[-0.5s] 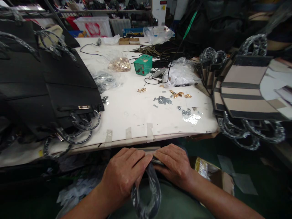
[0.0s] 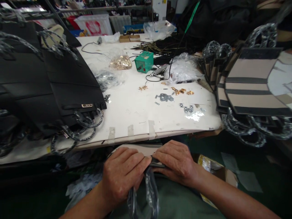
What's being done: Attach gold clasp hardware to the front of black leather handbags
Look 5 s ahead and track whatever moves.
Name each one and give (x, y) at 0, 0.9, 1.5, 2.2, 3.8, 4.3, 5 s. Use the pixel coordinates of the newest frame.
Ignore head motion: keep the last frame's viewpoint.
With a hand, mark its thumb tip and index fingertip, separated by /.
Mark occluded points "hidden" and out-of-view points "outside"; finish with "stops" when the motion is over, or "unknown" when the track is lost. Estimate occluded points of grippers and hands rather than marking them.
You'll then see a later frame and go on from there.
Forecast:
black leather handbag panel with handles: (148, 158) (148, 158) (140, 159) (140, 164) (135, 152) (137, 134) (137, 130)
left hand: (145, 169)/(152, 162) (143, 162)/(150, 155) (142, 142)/(142, 145) (143, 149)/(145, 149) (129, 144)/(127, 139) (131, 124)/(132, 124) (127, 114)/(127, 108)
right hand: (155, 171)/(153, 159) (152, 166)/(150, 151) (149, 141)/(145, 137) (153, 147)/(150, 148) (136, 135)/(137, 128) (149, 119)/(152, 122) (136, 88)/(136, 89)

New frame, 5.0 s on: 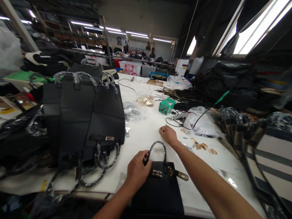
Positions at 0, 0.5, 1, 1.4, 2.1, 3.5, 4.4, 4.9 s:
black leather handbag panel with handles: (157, 190) (161, 203) (152, 197) (152, 191) (150, 188) (159, 196) (162, 193) (163, 197)
small gold clasp piece: (161, 130) (159, 167) hidden hidden hidden (154, 159) (165, 163) (165, 164)
left hand: (149, 160)/(150, 152) (154, 168)/(156, 156) (154, 166)/(155, 164) (154, 169)/(155, 167) (152, 169)/(154, 167) (153, 162)/(155, 155) (152, 160)/(147, 153) (154, 173)/(156, 171)
right hand: (161, 130)/(160, 131) (163, 166)/(158, 167) (159, 164)/(157, 167) (156, 169)/(157, 172) (154, 168)/(155, 170) (158, 160)/(155, 156) (168, 164)/(166, 162) (167, 164)/(166, 163)

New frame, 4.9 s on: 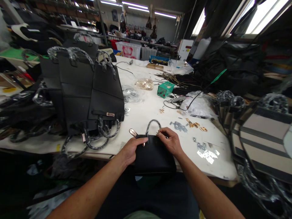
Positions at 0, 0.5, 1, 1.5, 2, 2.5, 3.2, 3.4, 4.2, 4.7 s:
small gold clasp piece: (158, 134) (159, 140) (157, 141) (154, 141) hidden hidden (154, 142) stops
right hand: (160, 133)/(159, 134) (161, 143)/(157, 139) (159, 143)/(154, 139) (157, 144)/(151, 140) (157, 144)/(152, 142) (156, 143)/(152, 139) (155, 143)/(152, 142) (154, 144)/(152, 144) (157, 145)/(151, 143) (157, 144)/(152, 144)

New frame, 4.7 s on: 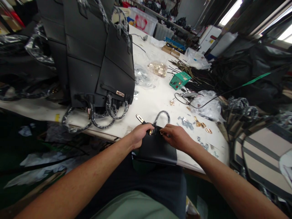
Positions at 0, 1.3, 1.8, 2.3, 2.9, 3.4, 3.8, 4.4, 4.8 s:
black leather handbag panel with handles: (156, 147) (160, 146) (162, 144) (162, 143) (162, 144) (160, 144) (163, 143) (166, 142) (166, 141)
small gold clasp piece: (162, 133) (163, 134) (165, 132) (164, 132) (164, 132) (162, 134) (167, 131) (169, 129) (168, 129)
right hand: (165, 136)/(160, 134) (167, 135)/(162, 135) (169, 135)/(164, 134) (168, 135)/(164, 135) (167, 134)/(165, 136) (165, 134)/(164, 137) (168, 133)/(164, 126) (172, 133)/(168, 128) (171, 131)/(168, 129)

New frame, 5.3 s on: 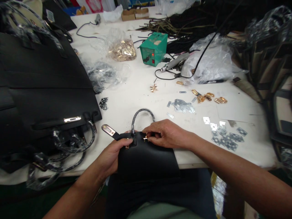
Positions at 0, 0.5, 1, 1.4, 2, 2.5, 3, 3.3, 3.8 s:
black leather handbag panel with handles: (147, 157) (148, 158) (146, 161) (142, 166) (139, 171) (139, 181) outside outside hidden
small gold clasp piece: (146, 138) (145, 138) (145, 140) (143, 146) (141, 148) (139, 156) outside hidden hidden
left hand: (133, 142)/(139, 134) (133, 142)/(139, 136) (132, 144)/(137, 137) (131, 149)/(136, 142) (128, 153)/(131, 147) (126, 165)/(130, 151) outside outside unknown
right hand: (152, 138)/(143, 138) (150, 141)/(143, 139) (149, 144)/(144, 141) (146, 150)/(143, 149) (142, 151)/(139, 147) (141, 159)/(137, 151) outside unknown

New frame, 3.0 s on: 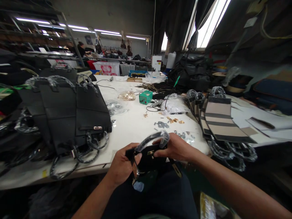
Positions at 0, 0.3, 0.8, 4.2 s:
black leather handbag panel with handles: (150, 162) (151, 165) (158, 172) (67, 116)
left hand: (142, 154)/(143, 150) (146, 161)/(145, 151) (145, 174)/(152, 168) (87, 123)/(76, 113)
right hand: (157, 154)/(155, 147) (157, 159)/(154, 158) (162, 165)/(159, 165) (184, 131)/(185, 126)

